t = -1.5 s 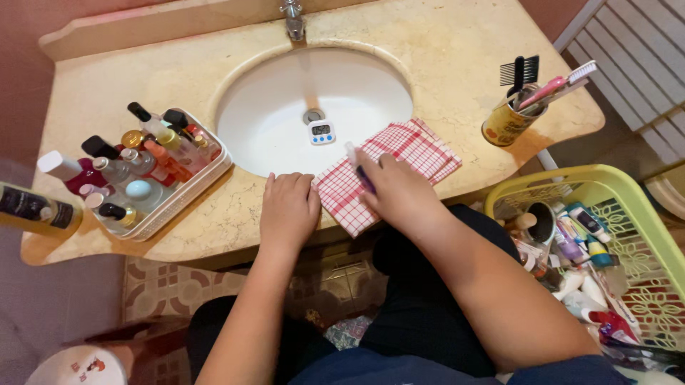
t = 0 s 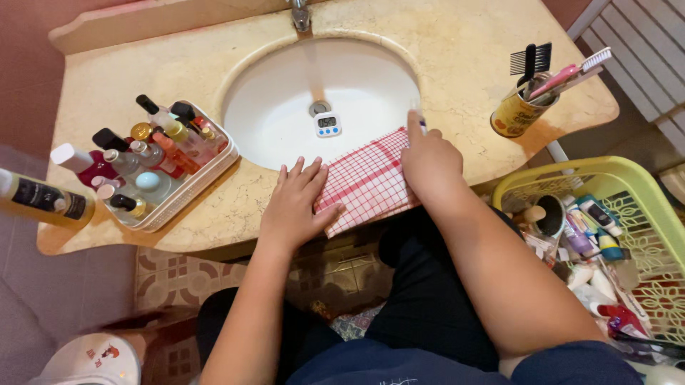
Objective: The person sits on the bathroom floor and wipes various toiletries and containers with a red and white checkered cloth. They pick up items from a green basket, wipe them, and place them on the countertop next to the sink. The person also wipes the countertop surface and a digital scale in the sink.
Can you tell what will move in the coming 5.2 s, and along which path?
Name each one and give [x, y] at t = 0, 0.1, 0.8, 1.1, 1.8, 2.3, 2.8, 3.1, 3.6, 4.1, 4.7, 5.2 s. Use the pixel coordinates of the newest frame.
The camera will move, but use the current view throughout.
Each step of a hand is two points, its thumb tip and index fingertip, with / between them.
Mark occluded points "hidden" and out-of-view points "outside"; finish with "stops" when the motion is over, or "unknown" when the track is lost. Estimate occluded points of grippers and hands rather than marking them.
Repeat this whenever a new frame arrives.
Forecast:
small white spray bottle with dark label: [420, 122] [382, 136] [340, 152] [277, 176] [144, 160] hidden hidden hidden hidden hidden hidden hidden
orange-capped bottle of brown liquid: hidden hidden hidden hidden hidden hidden [595, 263] [595, 263] [595, 263] [595, 263] [595, 263] [579, 277]
blue bottle with yellow nozzle: hidden hidden hidden hidden hidden [547, 312] [547, 312] [547, 312] [548, 322] [553, 324] [558, 338] [558, 338]
left hand: [344, 210]/[323, 168] [349, 213]/[322, 165] [331, 191]/[308, 152] [284, 190]/[255, 167] [168, 172]/[104, 153] [296, 177]/[286, 162] [305, 166]/[293, 186] [284, 168]/[281, 182] [283, 171]/[276, 195] [290, 172]/[282, 193] [302, 168]/[292, 189] [299, 168]/[290, 193]
right hand: [404, 151]/[412, 112] [375, 164]/[375, 129] [350, 175]/[357, 145] [316, 207]/[305, 157] [360, 194]/[348, 171] [376, 166]/[372, 153] [630, 296]/[624, 276] [605, 333]/[606, 324] [511, 332]/[514, 335] [518, 329]/[522, 336] [516, 284]/[534, 252] [512, 292]/[524, 270]

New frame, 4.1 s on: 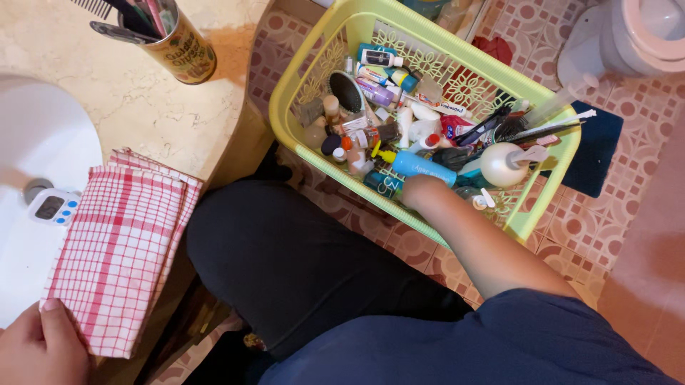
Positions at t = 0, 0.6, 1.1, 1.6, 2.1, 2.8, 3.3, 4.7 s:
orange-capped bottle of brown liquid: [369, 137] [369, 137] [381, 148] [350, 185] [306, 237] hidden hidden hidden
left hand: [50, 306]/[76, 324] [51, 295]/[75, 316] [48, 297]/[77, 320] [72, 279]/[88, 299] [17, 381]/outside outside outside outside
right hand: [404, 197]/[412, 197] [373, 170]/[363, 133] [374, 179]/[370, 153] [366, 162]/[375, 144] [204, 265]/[186, 224] [111, 337]/[62, 309] [123, 323]/[67, 299] [163, 284]/[119, 261]

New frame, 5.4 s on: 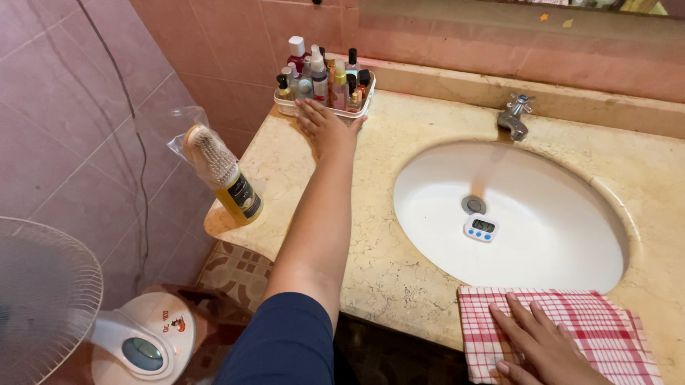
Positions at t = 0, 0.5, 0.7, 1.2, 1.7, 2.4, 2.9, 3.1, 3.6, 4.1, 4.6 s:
white tray of cosmetic bottles: [325, 94] [336, 105] stops
yellow tin with combs and toothbrushes: outside outside outside outside [675, 318] [531, 231] [405, 133] [326, 125] [290, 121] [286, 120] [312, 121]
left hand: [365, 117]/[306, 100] [460, 148]/[452, 115] [585, 324]/[599, 292] [571, 360]/[584, 311] [568, 339]/[603, 285] [544, 265]/[538, 201] [420, 147]/[396, 114] [340, 130]/[315, 113] [306, 125]/[269, 116] [303, 123]/[269, 115] [331, 124]/[298, 108]
right hand: [498, 364]/[495, 309] [545, 362]/[546, 315] [657, 382]/[658, 366] outside outside [534, 244]/[556, 218] [486, 294]/[493, 239] [485, 298]/[492, 248] [490, 298]/[491, 260] [492, 296]/[494, 269] [491, 297]/[492, 274]

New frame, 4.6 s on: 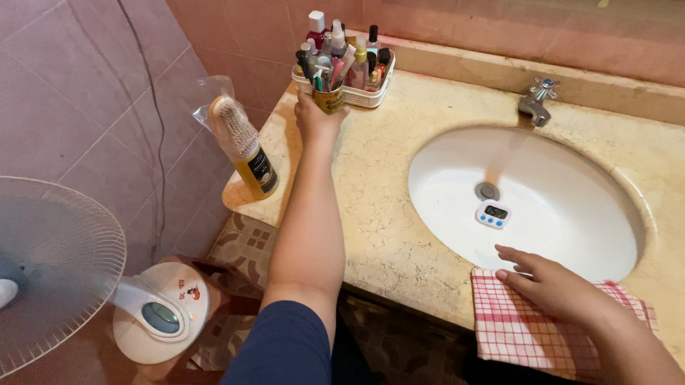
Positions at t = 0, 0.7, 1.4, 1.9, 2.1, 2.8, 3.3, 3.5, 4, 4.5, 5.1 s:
yellow tin with combs and toothbrushes: [329, 98] [329, 111] [329, 111] [329, 111] [329, 111] [324, 109] [334, 127] stops
tall yellow bottle with wrapped brush: [250, 159] [255, 145] [293, 82] stops
left hand: [348, 102]/[315, 85] [280, 166]/[253, 156] [305, 111]/[285, 93] [300, 108]/[284, 90] [297, 108]/[271, 84] [335, 118]/[297, 90] [538, 368]/[552, 322] [535, 364]/[549, 312] [521, 354]/[537, 304] [523, 354]/[537, 307] [555, 325]/[542, 291]
right hand: [498, 277]/[500, 256] [471, 308]/[472, 258] [478, 311]/[475, 263] [477, 316]/[477, 268] [480, 316]/[479, 269] [478, 315]/[476, 262] [569, 344]/[577, 306] outside/[619, 378] outside outside outside

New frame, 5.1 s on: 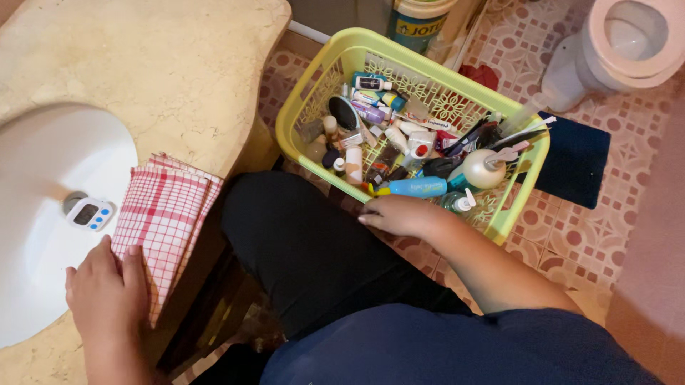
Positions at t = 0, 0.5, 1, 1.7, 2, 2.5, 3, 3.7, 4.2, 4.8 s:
orange-capped bottle of brown liquid: [381, 167] [381, 172] [376, 180] [216, 107] [51, 251] [117, 162] [95, 238] [90, 260] [85, 229] [35, 270]
left hand: [132, 244]/[105, 237] [138, 249]/[128, 247] [135, 250]/[118, 237] [77, 291]/[66, 278] [88, 303]/[72, 285] [73, 305]/[68, 301] [72, 300]/[76, 296] [70, 304]/[70, 302] [81, 292]/[83, 290] [85, 303]/[40, 290]
right hand: [365, 218]/[369, 218] [390, 183]/[390, 172] [380, 166]/[375, 158] [210, 135]/[201, 92] [33, 289]/[14, 235] [111, 203]/[93, 148] [100, 273]/[78, 232] [120, 284]/[75, 230] [132, 254]/[61, 243] [79, 294]/[34, 238]

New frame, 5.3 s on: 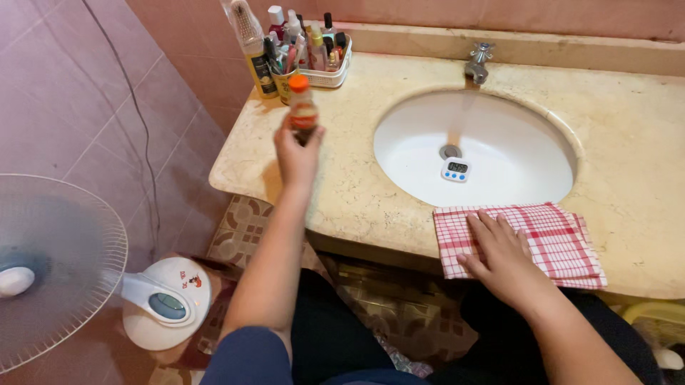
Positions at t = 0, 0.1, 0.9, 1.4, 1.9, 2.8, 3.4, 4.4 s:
orange-capped bottle of brown liquid: [303, 110] [262, 94] hidden hidden hidden hidden hidden [268, 77]
small dark bottle with silver cap: hidden hidden hidden hidden outside outside outside [602, 217]
left hand: [323, 128]/[297, 110] [284, 112]/[257, 103] [307, 119]/[299, 96] [499, 240]/[505, 218] [494, 240]/[501, 215] [488, 231]/[490, 210] [500, 238]/[503, 216] [447, 209]/[444, 202]
right hand: [458, 256]/[469, 211] [458, 256]/[466, 215] [471, 255]/[490, 220] outside/[675, 331] outside outside outside [577, 230]/[586, 206]

